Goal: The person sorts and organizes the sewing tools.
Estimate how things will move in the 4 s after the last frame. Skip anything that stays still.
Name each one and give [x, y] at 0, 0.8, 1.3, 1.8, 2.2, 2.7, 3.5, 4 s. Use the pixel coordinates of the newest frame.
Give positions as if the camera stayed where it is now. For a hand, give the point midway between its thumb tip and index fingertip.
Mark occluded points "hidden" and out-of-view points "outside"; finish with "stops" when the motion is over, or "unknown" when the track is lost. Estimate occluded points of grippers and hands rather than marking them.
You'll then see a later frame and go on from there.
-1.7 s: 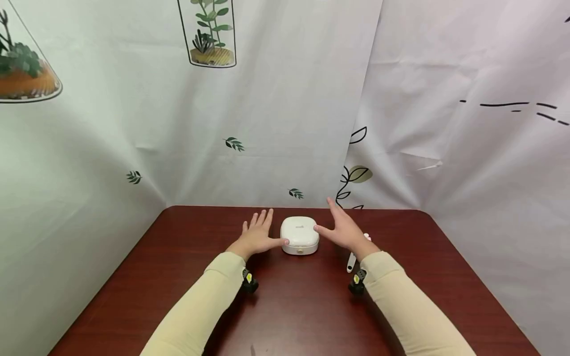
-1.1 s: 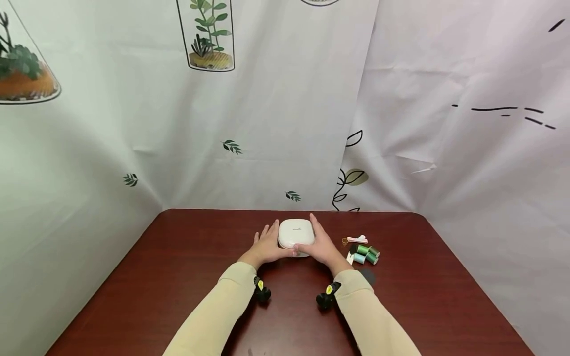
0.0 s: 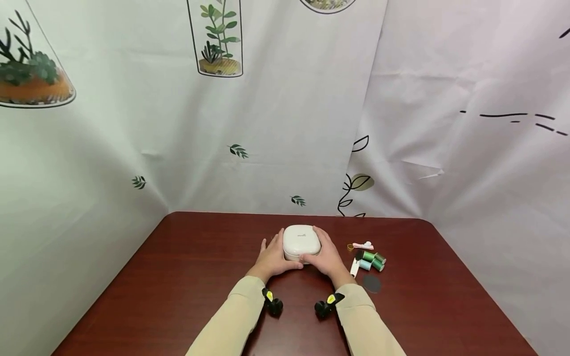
right hand: [304, 242] [304, 235] [307, 226] [308, 220] [311, 216] [311, 215] [312, 220] [313, 222]

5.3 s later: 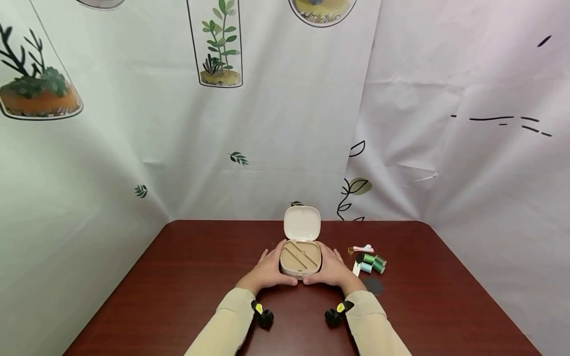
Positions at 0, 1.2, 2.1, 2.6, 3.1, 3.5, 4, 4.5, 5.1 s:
tan divided tray: [300, 257] [305, 261] [272, 238] [260, 248] [259, 256] [260, 255] [260, 255] [259, 251] [262, 243]
left hand: [287, 260] [301, 264] [264, 246] [255, 256] [253, 265] [255, 265] [260, 252] [257, 253] [258, 243]

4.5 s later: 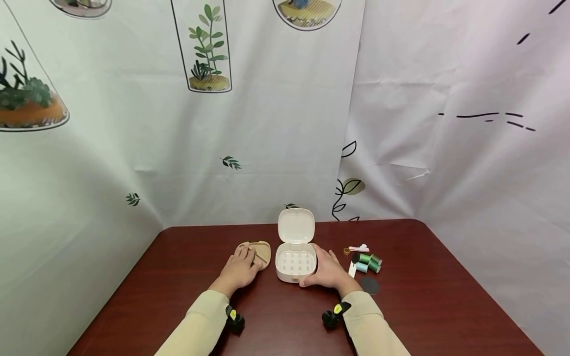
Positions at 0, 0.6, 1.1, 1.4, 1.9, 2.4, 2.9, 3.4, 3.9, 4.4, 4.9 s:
light blue thread spool: [362, 267] [362, 267] [362, 267] [362, 267] [362, 267] [362, 267] [362, 267] [362, 265] [361, 263] [355, 254] [341, 250]
left hand: [252, 258] [253, 247] [264, 241] [283, 257] [289, 263] [294, 266] stops
right hand: [299, 267] [299, 267] [299, 267] [300, 268] [303, 269] [319, 257] [359, 244] [356, 266] [357, 268] [351, 257] [339, 254]

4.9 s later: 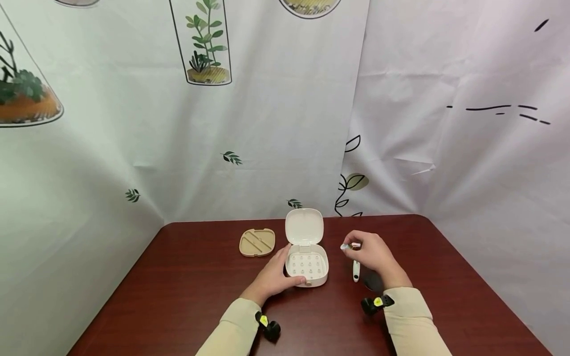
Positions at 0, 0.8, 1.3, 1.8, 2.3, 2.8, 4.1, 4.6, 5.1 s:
light blue thread spool: [345, 247] [313, 247] [300, 250] [297, 254] stops
right hand: [342, 251] [310, 250] [298, 253] [296, 258] [294, 260] [292, 260] [328, 239] [358, 240] [361, 250]

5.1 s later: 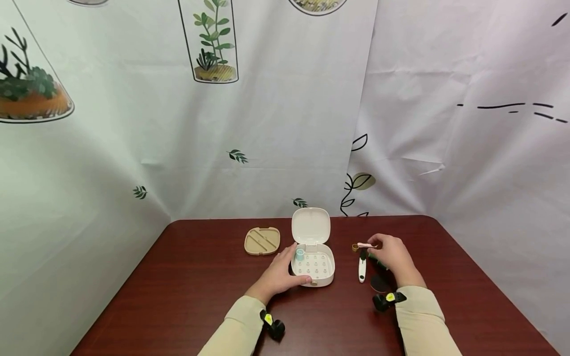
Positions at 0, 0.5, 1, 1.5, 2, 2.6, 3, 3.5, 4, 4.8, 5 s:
light green thread spool: [373, 255] [373, 253] [369, 248] [353, 244] [336, 242] [320, 246] [312, 250] [308, 254] stops
right hand: [367, 250] [367, 257] [366, 249] [351, 246] [334, 244] [318, 247] [310, 251] [306, 256] [304, 259] [304, 258] [306, 255]

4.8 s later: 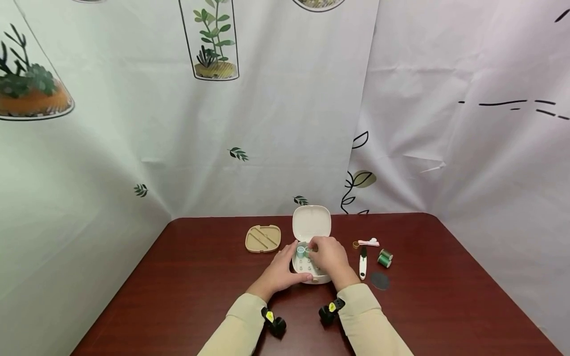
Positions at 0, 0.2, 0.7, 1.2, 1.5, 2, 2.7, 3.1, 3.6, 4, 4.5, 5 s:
emerald green thread spool: [384, 261] [384, 261] [384, 261] [384, 261] [384, 261] [384, 260] [381, 252] [375, 244] [351, 244] [337, 242] [328, 243] [321, 248]
right hand: [305, 255] [307, 252] [330, 240] [363, 243] [376, 251] [380, 260] [379, 260] [372, 251] [349, 245] [334, 242] [325, 245] [317, 251]

